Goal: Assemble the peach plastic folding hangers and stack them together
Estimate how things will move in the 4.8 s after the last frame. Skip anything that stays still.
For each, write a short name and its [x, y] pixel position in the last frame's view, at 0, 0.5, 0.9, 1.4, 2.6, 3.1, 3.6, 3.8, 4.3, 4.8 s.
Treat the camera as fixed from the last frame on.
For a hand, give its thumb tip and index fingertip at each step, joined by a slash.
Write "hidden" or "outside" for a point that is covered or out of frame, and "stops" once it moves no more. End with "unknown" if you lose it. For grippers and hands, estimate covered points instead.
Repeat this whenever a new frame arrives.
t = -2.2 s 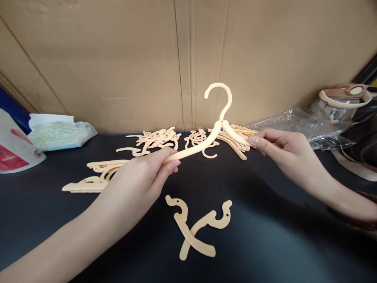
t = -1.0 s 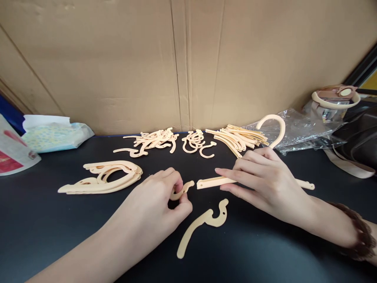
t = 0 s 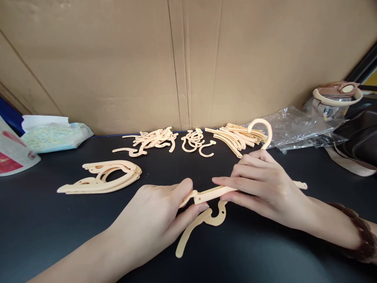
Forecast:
peach folding hanger with hook: [257, 169] [254, 178] [254, 182] [255, 181] [259, 179] [273, 179] [270, 166] [261, 165] [259, 176] [240, 181]
peach notched hanger end piece: [184, 201] [187, 206] [186, 208] hidden [184, 195] [182, 193] [183, 181] [169, 168] [170, 144] [210, 186]
left hand: [202, 201]/[181, 212] [197, 206]/[184, 220] [197, 204]/[189, 202] [202, 205]/[201, 181] [191, 195]/[197, 191] [197, 195]/[198, 197] [183, 183]/[193, 180] [171, 170]/[184, 172] [184, 173]/[173, 157] [200, 203]/[197, 191]
right hand: [223, 194]/[215, 183] [220, 199]/[216, 194] [219, 201]/[212, 193] [221, 200]/[213, 193] [222, 193]/[216, 186] [236, 188]/[219, 179] [230, 176]/[224, 169] [232, 171]/[219, 163] [227, 184]/[215, 166] [220, 194]/[227, 175]

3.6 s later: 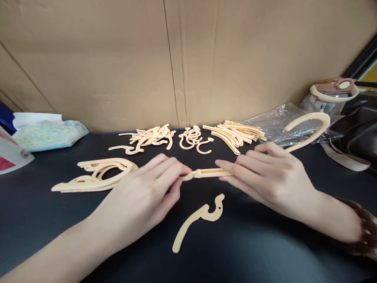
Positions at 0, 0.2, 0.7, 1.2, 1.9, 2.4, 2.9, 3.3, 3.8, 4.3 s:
peach folding hanger with hook: [265, 161] [257, 161] [255, 171] [236, 177] [216, 162] [212, 171] [218, 177] [219, 170] stops
peach notched hanger end piece: [180, 178] [165, 165] [166, 140] [206, 183] [166, 160] [185, 168] [179, 162] [177, 159] [175, 157] hidden
left hand: [179, 180]/[189, 177] [167, 167]/[181, 169] [179, 170]/[169, 154] [196, 199]/[194, 187] [159, 168]/[181, 160] [184, 182]/[189, 172] [182, 184]/[195, 179] [186, 180]/[179, 149] [185, 183]/[179, 155] [184, 189]/[189, 188]
right hand: [226, 172]/[221, 165] [228, 167]/[216, 160] [223, 180]/[212, 163] [217, 190]/[224, 172] [227, 170]/[223, 146] [226, 177]/[221, 170] [226, 178]/[212, 172] [227, 173]/[215, 166] [227, 173]/[215, 164] [227, 174]/[213, 157]

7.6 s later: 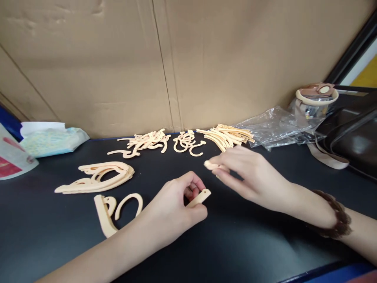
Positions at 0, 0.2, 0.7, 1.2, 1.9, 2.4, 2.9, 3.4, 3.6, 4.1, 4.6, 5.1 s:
peach folding hanger with hook: [127, 232] [128, 232] [127, 232] [126, 235] [135, 248] [138, 245] [145, 259] [152, 260] [134, 244] [128, 236] [132, 227] [134, 221]
peach notched hanger end piece: [110, 206] [110, 202] [109, 201] [109, 202] [122, 201] [132, 196] [154, 190] [133, 200] [130, 199] [122, 196] [121, 190] [132, 179]
peach notched hanger end piece: [219, 167] [218, 176] [223, 188] [224, 179] [227, 165] [226, 168] [230, 167] [231, 169] [232, 170] [218, 182] [218, 189] [217, 190]
left hand: [201, 208]/[203, 197] [208, 206]/[198, 200] [204, 196]/[193, 199] [210, 202]/[199, 204] [219, 208]/[203, 211] [219, 200]/[209, 207] [216, 197]/[208, 208] [213, 192]/[205, 211] [211, 190]/[207, 195] [210, 191]/[201, 192] [210, 197]/[203, 194] [210, 193]/[206, 195]
right hand: [216, 171]/[209, 173] [212, 181]/[203, 181] [210, 191]/[203, 190] [221, 200]/[211, 205] [228, 208]/[216, 202] [231, 210]/[215, 206] [238, 216]/[222, 208] unknown

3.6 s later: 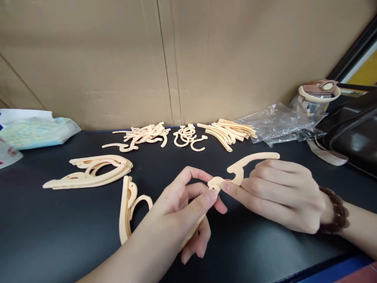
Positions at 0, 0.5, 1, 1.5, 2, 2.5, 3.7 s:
peach folding hanger with hook: [138, 244] [131, 235] [135, 225] [137, 218] [138, 216] [142, 216] [189, 187]
peach notched hanger end piece: [132, 195] [123, 192] [121, 184] [133, 173] [145, 171] [142, 169] [163, 158]
peach notched hanger end piece: [242, 164] [226, 177] [227, 183] [226, 185] [222, 194] [201, 164] [226, 200]
left hand: [220, 185]/[215, 190] [218, 186]/[207, 187] [218, 193]/[210, 189] [219, 188]/[213, 190] [219, 197]/[211, 201] [219, 202]/[215, 200] [223, 217]/[216, 179]
right hand: [247, 195]/[228, 196] [223, 182]/[219, 183] [221, 187]/[228, 188] [222, 196]/[236, 200] [227, 198]/[228, 207] [225, 170]/[217, 177] [229, 209]/[221, 211]

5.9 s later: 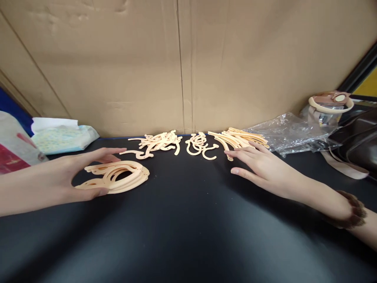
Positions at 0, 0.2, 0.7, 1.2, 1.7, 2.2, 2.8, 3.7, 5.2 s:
peach hanger hook: hidden hidden hidden hidden hidden hidden [192, 166] [215, 212] [215, 212]
peach hanger hook: [208, 153] [208, 153] [208, 153] [208, 153] [208, 153] [208, 153] [212, 160] [199, 163] [203, 147]
peach curved hanger arm: hidden hidden hidden hidden hidden hidden [236, 144] [247, 169] [249, 170]
left hand: [114, 177]/[119, 154] [110, 182]/[121, 158] [116, 179]/[124, 160] stops
right hand: [232, 170]/[226, 156] [236, 167]/[233, 155] [240, 169]/[237, 157] [241, 167]/[241, 157] [241, 168]/[241, 160] [237, 169]/[237, 159] [237, 169]/[239, 162] [235, 171]/[225, 157] [232, 147]/[239, 152]

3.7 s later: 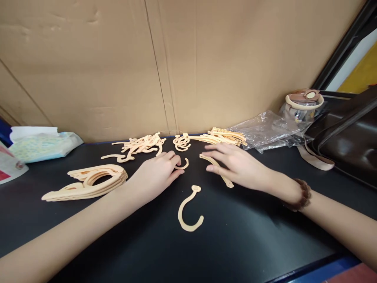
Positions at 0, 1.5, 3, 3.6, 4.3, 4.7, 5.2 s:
peach hanger hook: [180, 164] [183, 149] stops
peach curved hanger arm: [218, 168] [214, 169] [214, 169] [214, 169] [196, 178] stops
peach curved hanger arm: hidden [219, 153] [218, 166] [210, 170] [196, 170] stops
peach notched hanger end piece: hidden hidden [157, 142] [192, 196] stops
peach notched hanger end piece: hidden hidden [154, 146] [173, 175] [178, 187] [179, 189] [176, 193]
left hand: [180, 167]/[177, 169] [154, 140]/[148, 145] [161, 154]/[155, 153] [176, 195]/[168, 195] [185, 195]/[176, 188] [189, 214]/[184, 190] [187, 208]/[185, 189]
right hand: [207, 170]/[201, 157] [210, 147]/[217, 152] [206, 165]/[207, 150] [206, 162]/[195, 151] [198, 187]/[189, 172] [201, 190]/[192, 178] [202, 188]/[191, 179]

